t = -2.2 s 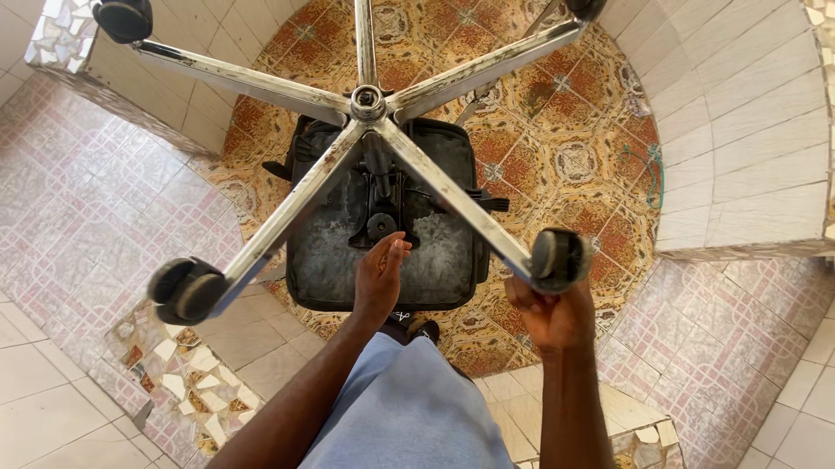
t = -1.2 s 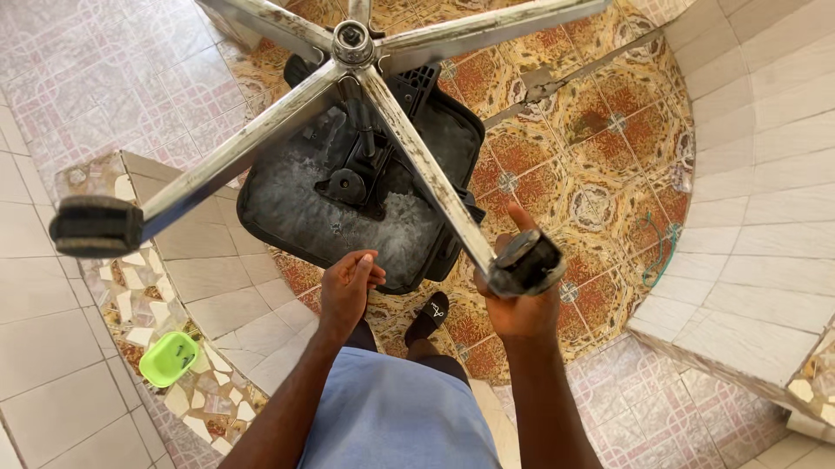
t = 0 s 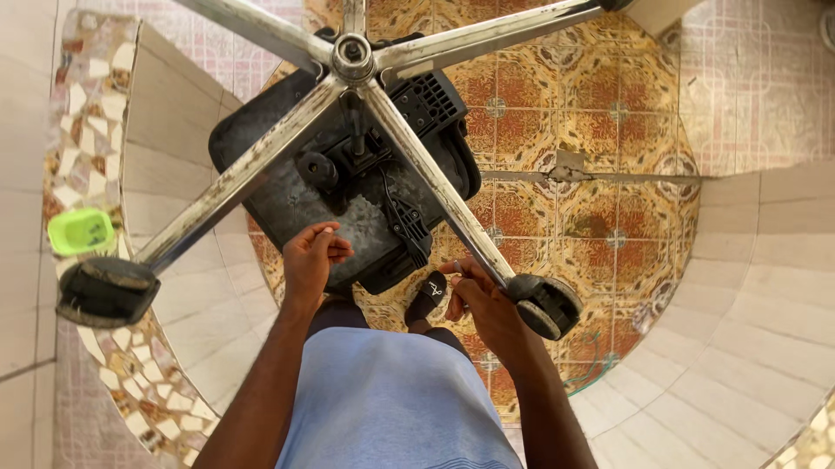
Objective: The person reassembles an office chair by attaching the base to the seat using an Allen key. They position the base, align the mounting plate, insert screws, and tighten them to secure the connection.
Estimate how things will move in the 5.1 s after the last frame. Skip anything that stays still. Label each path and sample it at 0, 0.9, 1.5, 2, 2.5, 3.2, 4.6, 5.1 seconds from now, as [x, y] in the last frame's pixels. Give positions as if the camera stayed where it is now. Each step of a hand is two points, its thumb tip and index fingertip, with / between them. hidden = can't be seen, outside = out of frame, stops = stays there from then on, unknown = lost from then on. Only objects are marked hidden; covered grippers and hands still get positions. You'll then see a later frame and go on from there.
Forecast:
black office chair with metal wheeled base: [355, 156] [355, 156] [355, 156] [355, 156] [281, 71] [267, 67] [139, 63] [139, 63]
silver Allen key: [454, 274] [395, 228] [361, 187] [335, 164] [300, 148] [294, 151] hidden hidden
left hand: [327, 229]/[339, 225] [328, 236]/[331, 244] [332, 219]/[326, 214] [257, 168]/[261, 166] [113, 130]/[115, 93] [161, 122]/[160, 123] [265, 159]/[243, 136] [261, 154]/[266, 135]
right hand: [460, 281]/[442, 275] [391, 202]/[383, 197] [358, 200]/[359, 195] [337, 168]/[336, 171] [300, 155]/[302, 158] [296, 159]/[296, 155] [279, 142]/[285, 137] [272, 138]/[271, 143]

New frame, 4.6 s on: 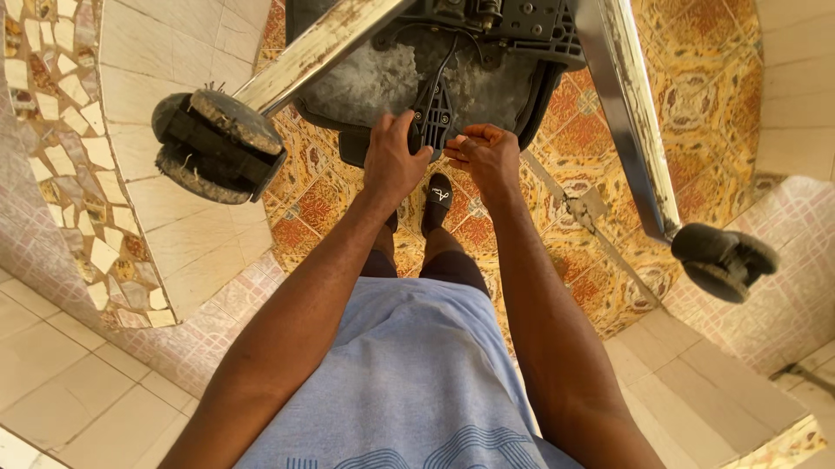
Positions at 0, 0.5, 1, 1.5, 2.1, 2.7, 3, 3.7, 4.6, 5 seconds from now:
silver Allen key: hidden hidden [470, 164] [465, 165] [424, 95] [424, 43] [416, 35] [415, 24] [405, 7] [403, 2]
left hand: [428, 149]/[408, 113] [438, 147]/[453, 124] [470, 148]/[471, 158] [458, 133]/[457, 145] [398, 116]/[379, 80] [391, 55]/[375, 19] [388, 56]/[376, 23] [398, 42]/[384, 9] [377, 35]/outside [370, 34]/outside
right hand: [461, 134]/[463, 126] [475, 137]/[469, 141] [477, 156]/[475, 162] [470, 157]/[459, 164] [427, 97]/[419, 104] [427, 47]/[422, 53] [419, 37]/[416, 42] [415, 27]/[412, 35] [406, 16]/[410, 28] [413, 2]/[409, 7]

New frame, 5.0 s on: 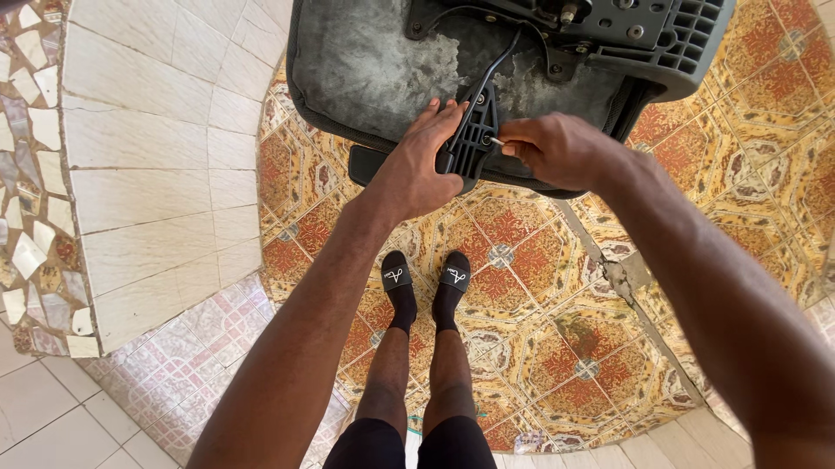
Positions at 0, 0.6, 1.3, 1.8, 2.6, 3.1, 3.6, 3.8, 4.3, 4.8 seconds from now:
silver Allen key: [496, 141] [491, 145] [482, 164] [485, 159] [484, 162] [485, 161] [490, 160] [487, 162] [503, 180] [505, 245]
left hand: [445, 182]/[457, 104] [446, 183]/[451, 111] [437, 188]/[448, 122] [442, 183]/[455, 119] [443, 188]/[457, 124] [444, 187]/[455, 124] [440, 195]/[456, 127] [437, 194]/[453, 128] [455, 198]/[479, 152] [462, 247]/[485, 205]
right hand: [512, 146]/[501, 145] [506, 143]/[499, 157] [478, 172]/[473, 185] [477, 168]/[474, 182] [476, 168]/[469, 185] [489, 175]/[486, 184] [504, 163]/[493, 162] [499, 165]/[493, 165] [513, 186]/[517, 197] [511, 252]/[510, 258]

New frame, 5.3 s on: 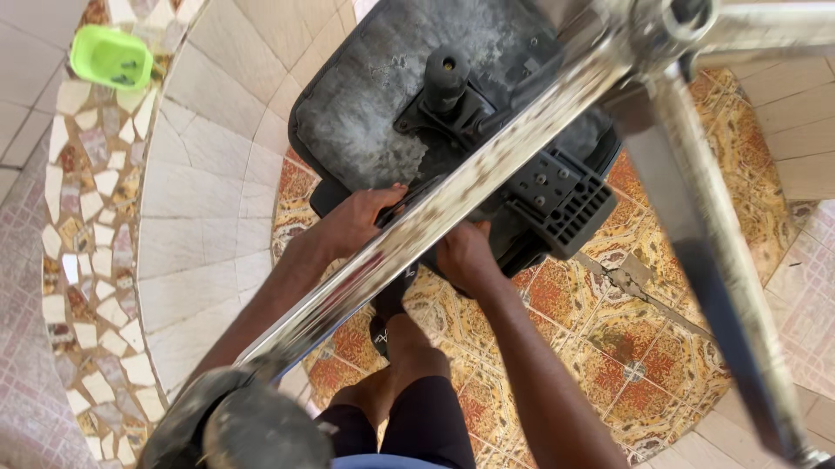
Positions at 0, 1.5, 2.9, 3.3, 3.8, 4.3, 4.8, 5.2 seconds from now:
silver Allen key: [437, 232] [457, 152] [578, 35] [585, 24] [610, 13] [360, 2] [315, 60] [369, 8]
green plastic container of screws: [111, 57] [111, 57] [111, 57] [111, 57] [111, 57] [111, 57] [276, 42] outside
left hand: [405, 229]/[406, 190] [434, 133]/[443, 133] [543, 9]/[551, 6] [538, 19]/[551, 21] outside [286, 4]/outside [261, 67]/[259, 64] [290, 7]/[290, 7]
right hand: [438, 235]/[425, 229] [460, 155]/[456, 155] [584, 38]/[581, 37] [590, 36]/[582, 41] [599, 24]/[593, 27] [358, 10]/[352, 10] [324, 62]/[332, 70] [362, 12]/[357, 23]

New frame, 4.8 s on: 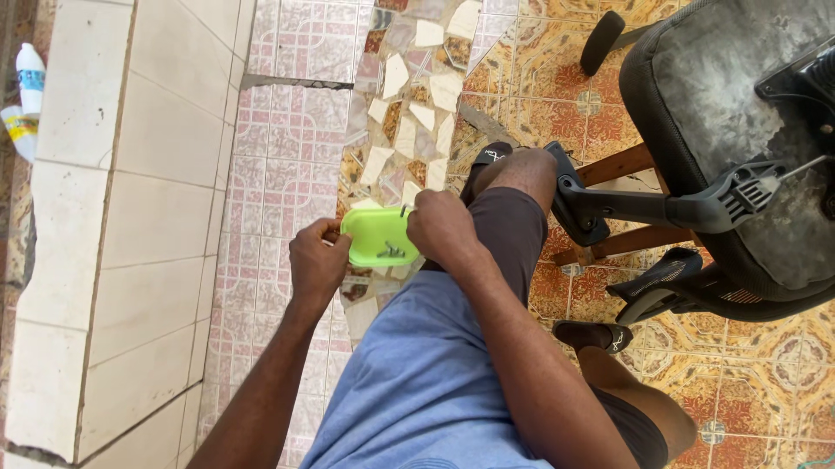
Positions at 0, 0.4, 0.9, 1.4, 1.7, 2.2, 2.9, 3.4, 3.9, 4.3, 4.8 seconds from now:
black office chair with metal wheeled base: [776, 130] [776, 130] [776, 130] [776, 130] [776, 130] outside outside outside outside stops
silver Allen key: [406, 210] [469, 147] [563, 153] [703, 251] [760, 291] hidden hidden hidden [755, 283] outside [826, 175]
green plastic container of screws: [380, 237] [410, 171] [425, 112] stops
left hand: [348, 233]/[343, 226] [375, 163]/[372, 157] [369, 150]/[370, 145] [672, 155]/[663, 147] [714, 129]/[665, 126] [712, 121]/[696, 123] [720, 116]/[709, 121] [741, 81]/[712, 85] [742, 84]/[688, 97] [834, 176]/outside [815, 156]/[799, 128]
right hand: [417, 213]/[425, 216] [461, 153]/[454, 164] [564, 160]/[542, 163] outside [795, 275]/[781, 251] [793, 231]/[787, 209] [764, 239]/[758, 224] [739, 234]/[734, 219] [745, 271]/[730, 273] outside outside/[808, 181]

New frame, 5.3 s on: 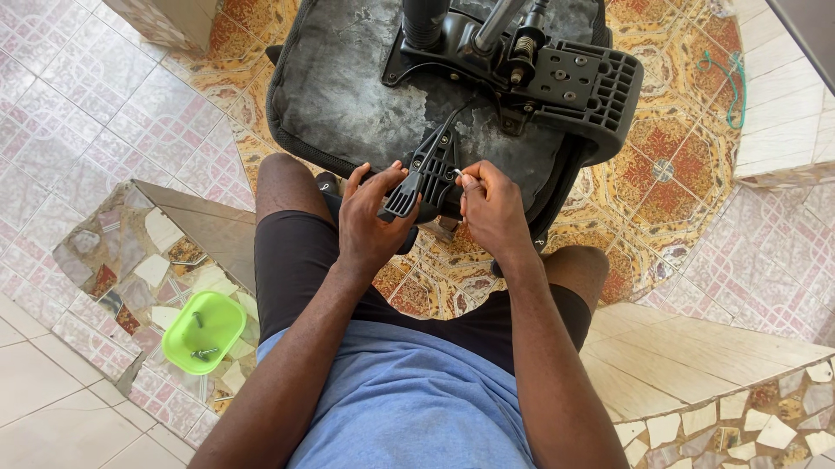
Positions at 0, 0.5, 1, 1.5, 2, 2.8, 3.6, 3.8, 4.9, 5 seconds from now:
silver Allen key: [459, 173] [453, 180] [446, 181] [459, 184] [458, 168] [455, 144] [437, 177] [441, 185] [448, 205] [450, 207]
left hand: [416, 197]/[407, 176] [429, 196]/[448, 169] [440, 188]/[439, 172] [438, 186]/[438, 174] [441, 191]/[441, 179] [435, 188]/[424, 130] [422, 171]/[415, 171] [421, 195]/[411, 194] [433, 249]/[446, 229] [432, 249]/[446, 230]
right hand: [465, 176]/[457, 185] [454, 184]/[454, 192] [456, 176]/[468, 186] [479, 188]/[470, 210] [478, 147]/[470, 163] [450, 156]/[458, 158] [469, 199]/[473, 173] [482, 223]/[483, 207] [439, 240]/[441, 221] [441, 236]/[443, 219]

